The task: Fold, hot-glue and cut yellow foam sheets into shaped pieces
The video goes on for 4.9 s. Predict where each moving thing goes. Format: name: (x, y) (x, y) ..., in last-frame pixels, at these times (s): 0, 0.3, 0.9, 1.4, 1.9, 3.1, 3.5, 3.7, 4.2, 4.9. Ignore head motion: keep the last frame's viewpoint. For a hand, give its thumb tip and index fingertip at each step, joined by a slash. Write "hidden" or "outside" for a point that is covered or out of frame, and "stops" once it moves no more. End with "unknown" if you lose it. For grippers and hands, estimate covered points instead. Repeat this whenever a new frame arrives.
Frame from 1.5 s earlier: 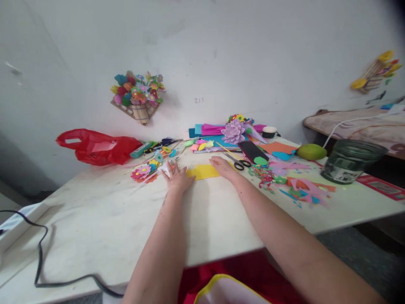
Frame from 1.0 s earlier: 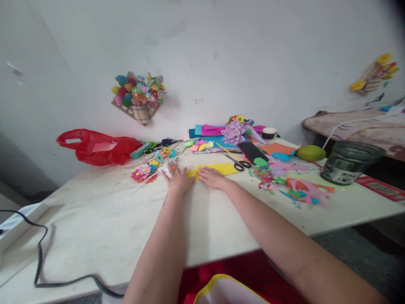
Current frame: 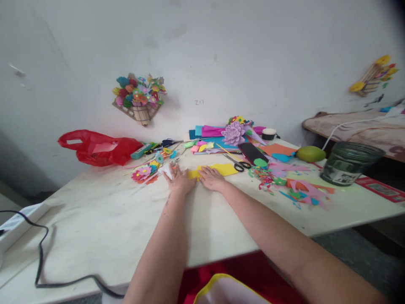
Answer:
yellow foam sheet: (214, 169) (214, 169) (214, 169) (214, 169) (214, 169) (214, 169) (214, 169) (214, 169) (214, 169) (204, 172)
left hand: (197, 177)/(188, 171) (195, 178)/(187, 169) (188, 177)/(186, 168) (197, 177)/(189, 168) (191, 177)/(186, 168) (190, 178)/(185, 168) (191, 178)/(184, 168) (192, 178)/(184, 168) (192, 174)/(186, 166) (195, 174)/(189, 166)

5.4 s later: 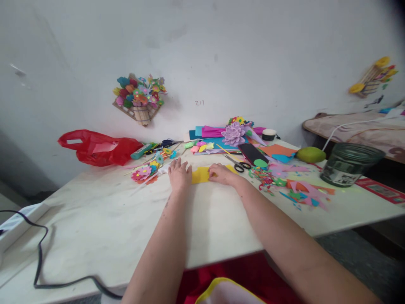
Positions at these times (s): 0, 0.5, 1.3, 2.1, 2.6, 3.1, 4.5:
left hand: (189, 166)/(187, 163) (186, 164)/(187, 166) (187, 164)/(189, 168) (190, 161)/(191, 164) (194, 163)/(196, 169) (198, 167)/(197, 171) (199, 169)/(197, 173)
right hand: (210, 179)/(210, 179) (210, 180)/(210, 181) (206, 178)/(207, 179) (208, 163)/(207, 164) (206, 166)/(206, 166) unknown

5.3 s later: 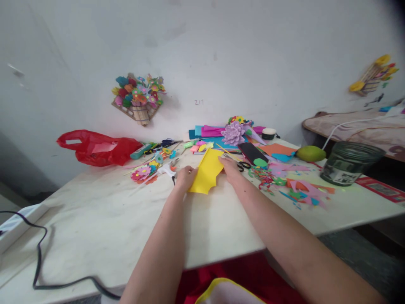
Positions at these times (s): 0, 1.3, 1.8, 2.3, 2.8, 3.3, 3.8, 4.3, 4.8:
yellow foam sheet: (207, 171) (203, 181) (202, 184) (199, 184) (201, 168) (203, 165) (199, 168) stops
right hand: (217, 158)/(218, 160) (208, 166)/(211, 168) (206, 169)/(211, 171) (205, 170)/(207, 173) (208, 164)/(212, 169) (208, 168)/(212, 173) (212, 164)/(217, 158) (211, 166)/(211, 162) (208, 167)/(208, 164)

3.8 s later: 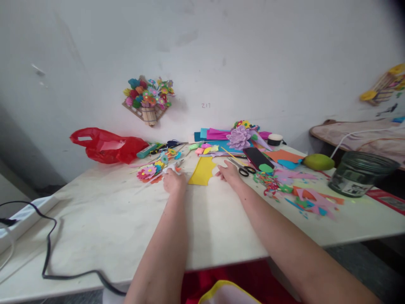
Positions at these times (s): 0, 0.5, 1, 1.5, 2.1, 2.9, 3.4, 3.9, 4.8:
yellow foam sheet: (203, 171) (203, 171) (203, 171) (203, 171) (203, 171) (203, 173) (204, 185) (200, 178) (202, 180)
white hot glue gun: (171, 168) (169, 167) (172, 161) (203, 157) (222, 152) (218, 160) (218, 160) (218, 160) (224, 161)
left hand: (182, 173)/(172, 170) (178, 172)/(175, 170) (182, 164)/(181, 163) (208, 169)/(209, 167) (211, 169)/(212, 165) (187, 178)/(192, 176) (183, 179)/(186, 177) (186, 179)/(188, 177) (185, 181)/(189, 179)
right hand: (217, 166)/(222, 161) (215, 169)/(215, 165) (213, 169)/(212, 167) (211, 160)/(206, 167) (217, 164)/(215, 161) (210, 168)/(214, 171) (213, 168)/(214, 166) (213, 171)/(213, 168) (216, 163)/(220, 170)

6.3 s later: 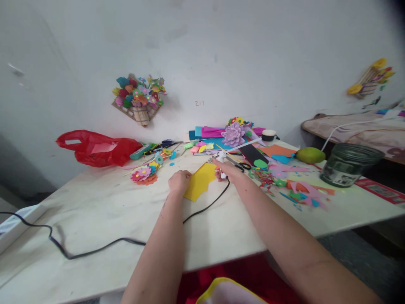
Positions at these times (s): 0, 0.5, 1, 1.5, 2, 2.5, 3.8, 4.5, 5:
white hot glue gun: (221, 159) (221, 158) (220, 158) (220, 158) (219, 158) (216, 159) (212, 163) stops
left hand: (189, 177)/(191, 176) (189, 177)/(191, 176) (189, 177)/(191, 176) (189, 177)/(191, 176) (189, 177)/(191, 176) (189, 177)/(191, 176) (188, 176)/(191, 175) (181, 184)/(181, 182) (180, 185)/(181, 183)
right hand: (212, 159)/(217, 167) (212, 158)/(216, 167) (212, 158)/(215, 166) (212, 158)/(214, 166) (211, 159)/(214, 167) (209, 160)/(211, 167) (204, 164)/(207, 172) stops

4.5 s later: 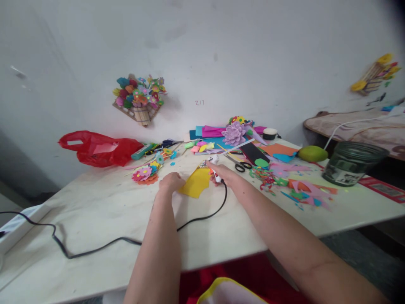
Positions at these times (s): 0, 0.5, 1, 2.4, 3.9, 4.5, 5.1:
yellow foam sheet: (196, 182) (196, 181) (197, 180) (197, 174) (198, 172) stops
white hot glue gun: (213, 161) (213, 161) (212, 161) (209, 163) (207, 165) (205, 166) (204, 168)
right hand: (207, 161)/(210, 173) (207, 161)/(210, 172) (205, 162)/(207, 170) (203, 163)/(205, 174) (200, 166)/(204, 175) (199, 168)/(203, 178) (197, 170)/(203, 180)

